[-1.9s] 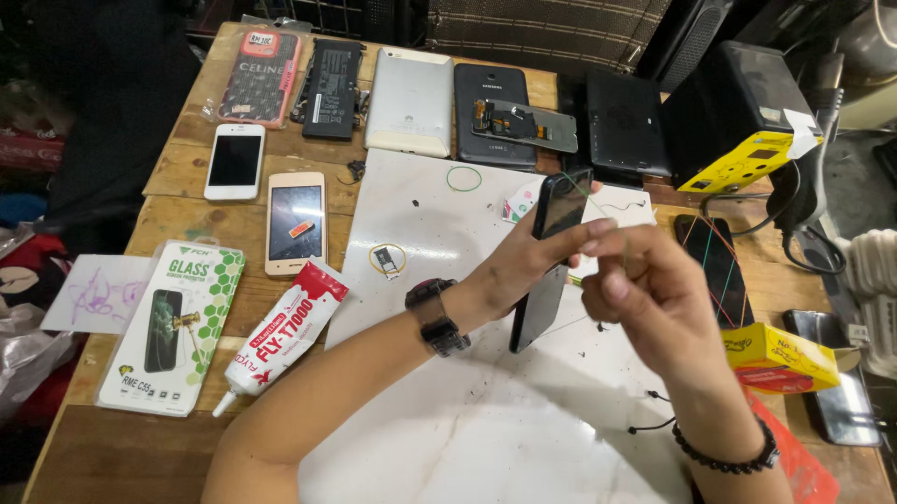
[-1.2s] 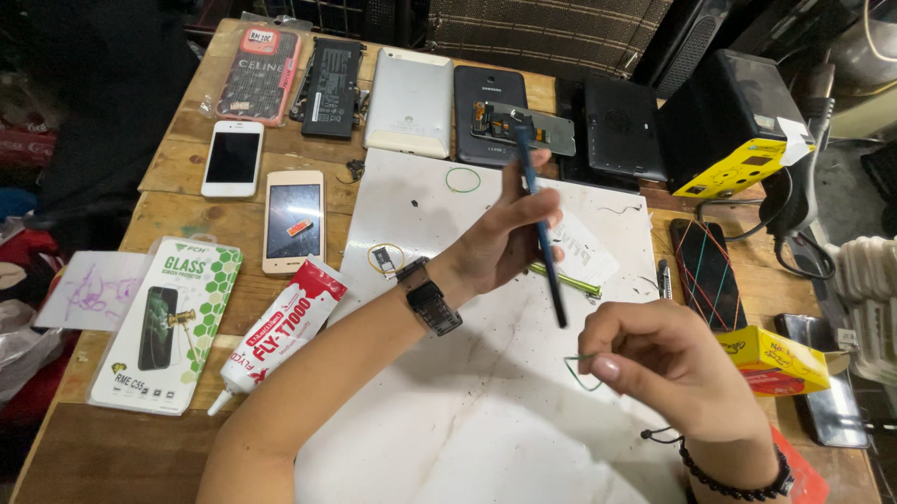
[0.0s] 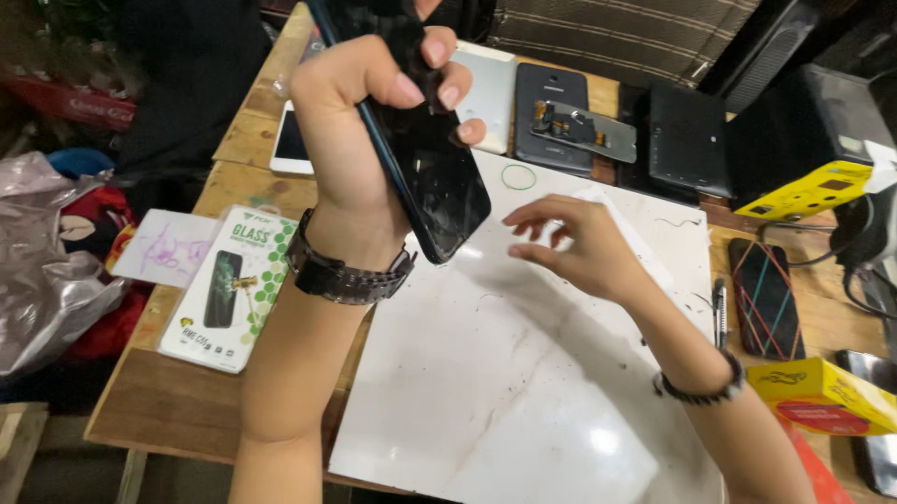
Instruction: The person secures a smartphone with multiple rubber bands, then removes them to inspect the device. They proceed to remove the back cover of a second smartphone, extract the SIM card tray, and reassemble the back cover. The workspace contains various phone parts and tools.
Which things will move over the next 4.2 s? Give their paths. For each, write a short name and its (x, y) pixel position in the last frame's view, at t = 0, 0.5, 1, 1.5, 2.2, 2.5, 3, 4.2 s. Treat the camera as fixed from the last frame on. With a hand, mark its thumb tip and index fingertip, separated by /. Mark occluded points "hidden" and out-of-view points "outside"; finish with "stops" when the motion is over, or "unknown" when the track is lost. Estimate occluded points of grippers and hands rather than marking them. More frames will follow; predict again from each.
blue Vivo smartphone: (406, 126) (405, 137) (420, 156) (433, 159) (486, 116) (497, 121) (526, 105) (551, 136)
SIM card tray: hidden hidden hidden hidden hidden (500, 255) (724, 212) hidden
left hand: (400, 90)/(425, 4) (426, 91)/(418, 94) (453, 122)/(451, 167) (473, 122)/(487, 81) (522, 138)/(579, 30) (537, 143)/(582, 34) (555, 136)/(597, 32) (580, 161)/(613, 78)
right hand: (513, 253)/(512, 227) (439, 237)/(426, 202) (532, 223)/(526, 191) (462, 234)/(452, 209) (464, 271)/(451, 240) (502, 280)/(497, 244) (698, 238)/(703, 203) (737, 242)/(731, 233)

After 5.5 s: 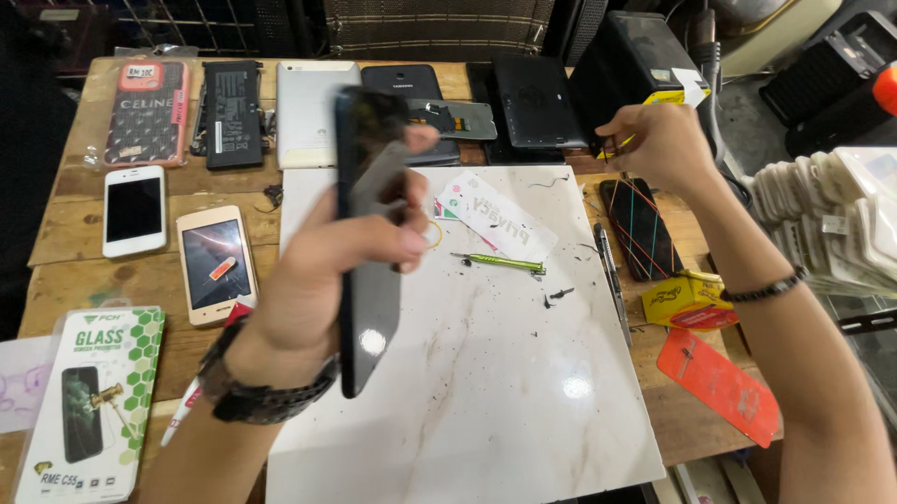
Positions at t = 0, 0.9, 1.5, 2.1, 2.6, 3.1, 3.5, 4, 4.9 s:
blue Vivo smartphone: (371, 231) (529, 371) (533, 367) (536, 381) (540, 391) (532, 383) (528, 365) (529, 377) (522, 282)
green rubber band: hidden (786, 325) (786, 333) (820, 390) (868, 400) (791, 405) (744, 338) (722, 315) (723, 281)
SIM card tray: hidden (648, 351) (648, 350) (725, 341) (663, 400) (624, 369) hidden hidden hidden
left hand: (407, 249)/(430, 148) (566, 418)/(580, 292) (567, 413)/(578, 289) (565, 430)/(583, 281) (571, 446)/(592, 288) (569, 427)/(578, 280) (570, 405)/(585, 274) (582, 393)/(607, 301) (523, 316)/(588, 196)
right hand: (614, 167)/(603, 131) (678, 330)/(696, 332) (657, 343)/(674, 307) (741, 344)/(790, 297) (718, 432)/(725, 411) (645, 413)/(637, 364) (584, 337)/(614, 321) (586, 327)/(600, 298) (642, 336)/(660, 303)

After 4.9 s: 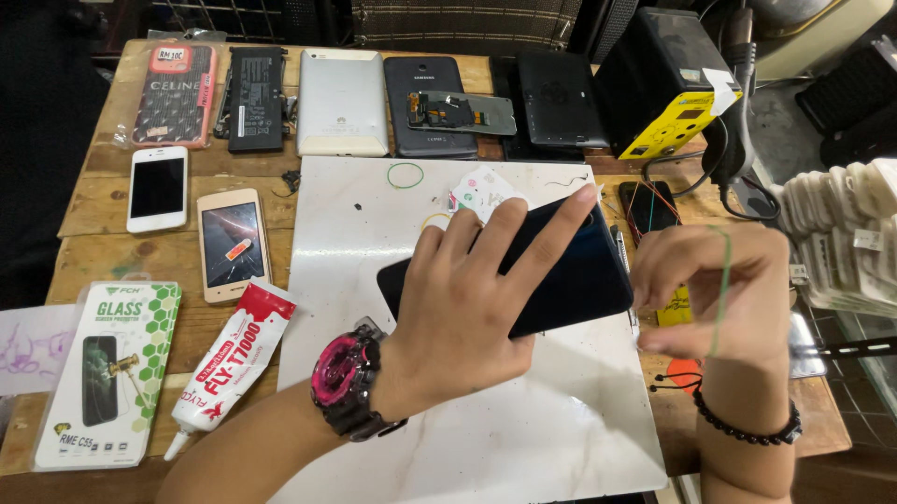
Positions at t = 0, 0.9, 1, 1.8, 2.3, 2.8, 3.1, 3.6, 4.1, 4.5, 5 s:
blue Vivo smartphone: (516, 277) (497, 287) (496, 288) (512, 262) (426, 239) (414, 218) (400, 212) (367, 199) (378, 180) (380, 184) (443, 213)
green rubber band: (723, 287) (628, 275) (632, 272) (545, 268) (428, 243) (415, 219) (403, 212) (370, 196) (363, 42) (368, 80) (516, 227)
yellow rubber band: (435, 223) (435, 223) (435, 223) (435, 223) (435, 223) (435, 223) (435, 223) (435, 223) (485, 192) (530, 166) (592, 129)
left hand: (517, 313)/(585, 193) (546, 276)/(606, 305) (543, 275)/(604, 303) (526, 326)/(549, 198) (411, 239)/(441, 138) (389, 222)/(454, 136) (370, 207)/(427, 97) (308, 121)/(394, 117) (343, 132)/(364, 95) (375, 173)/(417, 99) (451, 231)/(512, 149)
right hand: (637, 339)/(658, 307) (589, 325)/(589, 280) (592, 321)/(588, 272) (542, 336)/(544, 315) (473, 352)/(490, 347) (494, 348)/(491, 332) (536, 321)/(526, 321) (606, 214)/(603, 199) (450, 251)/(439, 220) (441, 221)/(436, 182) (630, 112)/(640, 101)

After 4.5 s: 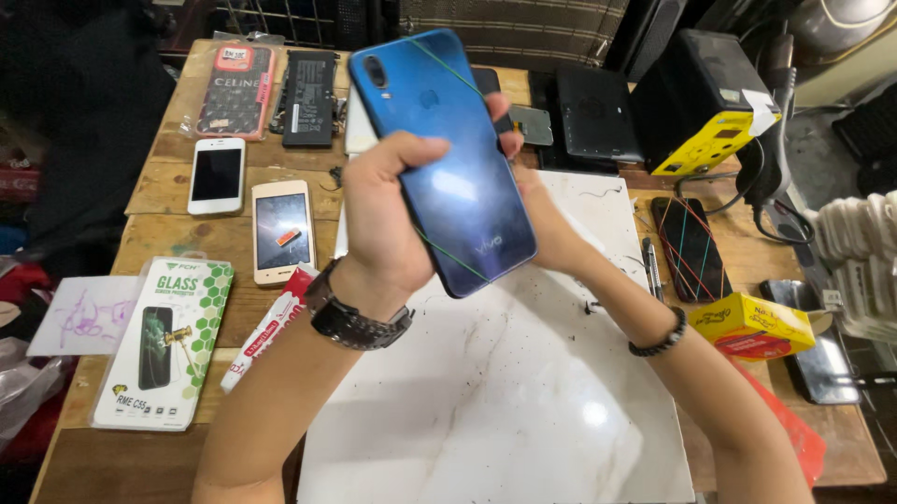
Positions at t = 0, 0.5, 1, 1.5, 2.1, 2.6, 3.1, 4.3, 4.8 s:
blue Vivo smartphone: (443, 164) (496, 196) (521, 177) (558, 224) (524, 187) (560, 232) (561, 226) (393, 135) (436, 146)
green rubber band: (443, 67) (565, 212) (554, 185) (594, 207) (542, 138) (581, 266) (576, 277) (388, 80) (432, 92)
yellow rubber band: (587, 155) (647, 120) (635, 159) (631, 151) (690, 108) (597, 204) (613, 228) (371, 188) (420, 173)
left hand: (443, 152)/(482, 88) (499, 215)/(571, 136) (520, 235)/(523, 102) (569, 248)/(548, 150) (489, 189)/(567, 149) (589, 310)/(556, 157) (600, 272)/(576, 152) (320, 82)/(398, 21) (344, 90)/(459, 42)
right hand: (482, 212)/(479, 175) (676, 113)/(687, 103) (662, 172)/(687, 127) (625, 163)/(680, 103) (699, 96)/(746, 79) (612, 243)/(586, 144) (615, 265)/(595, 190) (444, 295)/(445, 276) (443, 329)/(442, 287)

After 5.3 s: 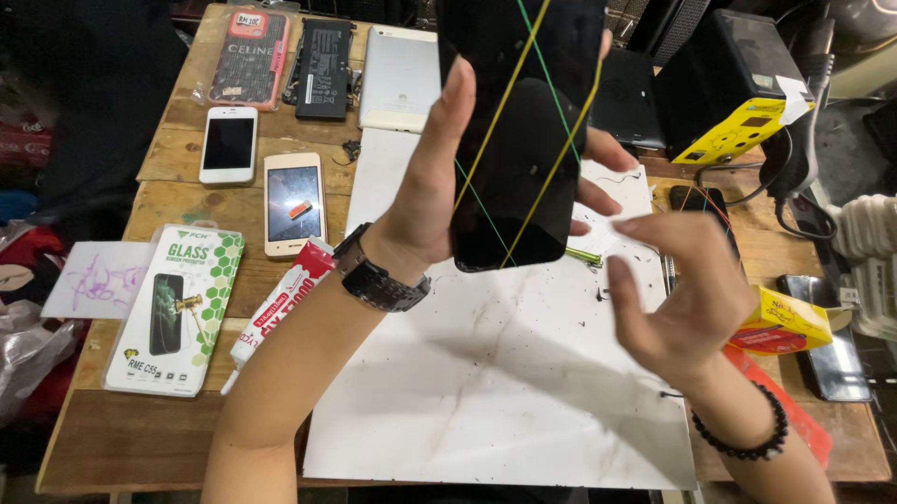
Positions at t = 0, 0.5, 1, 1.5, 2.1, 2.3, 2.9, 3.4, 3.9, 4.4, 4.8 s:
blue Vivo smartphone: (519, 123) (559, 166) (487, 86) (456, 74) (520, 97) (522, 93) (574, 108) (587, 146) (545, 81) (603, 149) (595, 154)
green rubber band: (547, 84) (580, 131) (474, 182) (437, 167) (574, 19) (572, 15) (593, 117) (638, 153) (503, 161) (607, 152) (617, 169)
yellow rubber band: (526, 140) (563, 166) (534, 128) (521, 145) outside outside (590, 96) (606, 135) (561, 74) (632, 132) (617, 146)
green rubber band: hidden hidden hidden hidden hidden (582, 85) (770, 32) (677, 124) (689, 99) (700, 75) (844, 136)
left hand: (443, 61)/(594, 73) (519, 116)/(602, 135) (449, 58)/(475, 62) (386, 9)/(495, 2) (455, 43)/(557, 66) (490, 74)/(526, 25) (600, 189)/(549, 56) (577, 174)/(644, 138) (525, 183)/(515, 53) (581, 212)/(608, 98) (575, 213)/(598, 72)
right hand: (617, 254)/(635, 232) (669, 210)/(729, 157) (620, 201)/(616, 190) (515, 185)/(512, 161) (515, 129)/(520, 107) (588, 92)/(601, 73) (748, 93)/outside (632, 229)/(651, 61) (536, 215)/(546, 140) (868, 98)/(831, 158) (844, 121)/(855, 42)

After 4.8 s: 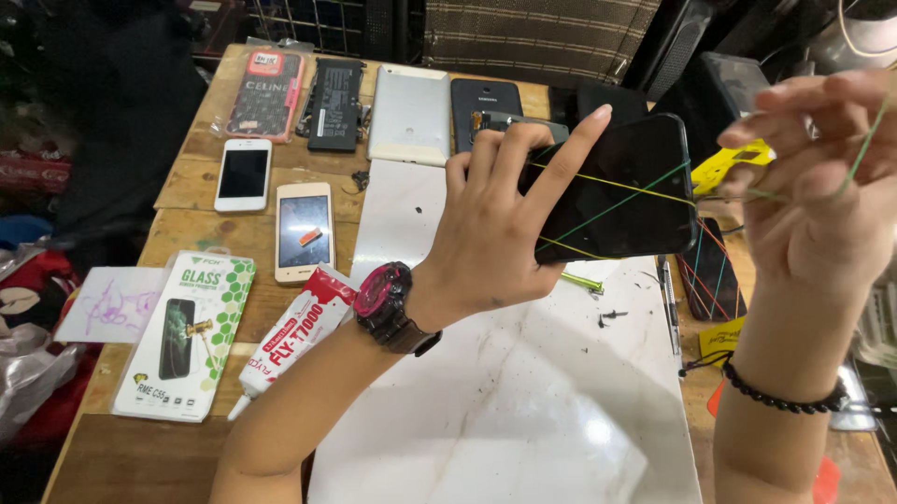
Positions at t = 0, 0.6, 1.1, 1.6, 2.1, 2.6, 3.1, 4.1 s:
blue Vivo smartphone: (596, 190) (600, 203) (603, 207) (604, 218) (612, 223) (614, 225) (580, 272) (630, 261)
green rubber band: (617, 204) (621, 220) (622, 221) (614, 230) (624, 237) (621, 235) (593, 264) (654, 240)
yellow rubber band: (617, 183) (628, 201) (631, 202) (629, 214) (641, 222) (631, 216) (597, 245) (628, 255)
green rubber band: (834, 175) (718, 206) (691, 196) (688, 214) (705, 212) (693, 205) (644, 225) (710, 173)
left hand: (577, 244)/(597, 116) (578, 268)/(602, 135) (595, 272)/(594, 142) (597, 271)/(596, 150) (593, 274)/(612, 153) (606, 292)/(617, 153) (572, 326)/(553, 228) (613, 238)/(611, 235)
right hand: (833, 162)/(839, 88) (667, 309)/(685, 118) (659, 294)/(646, 130) (681, 301)/(641, 126) (698, 309)/(651, 134) (682, 285)/(642, 159) (628, 269)/(596, 214) (661, 210)/(714, 101)

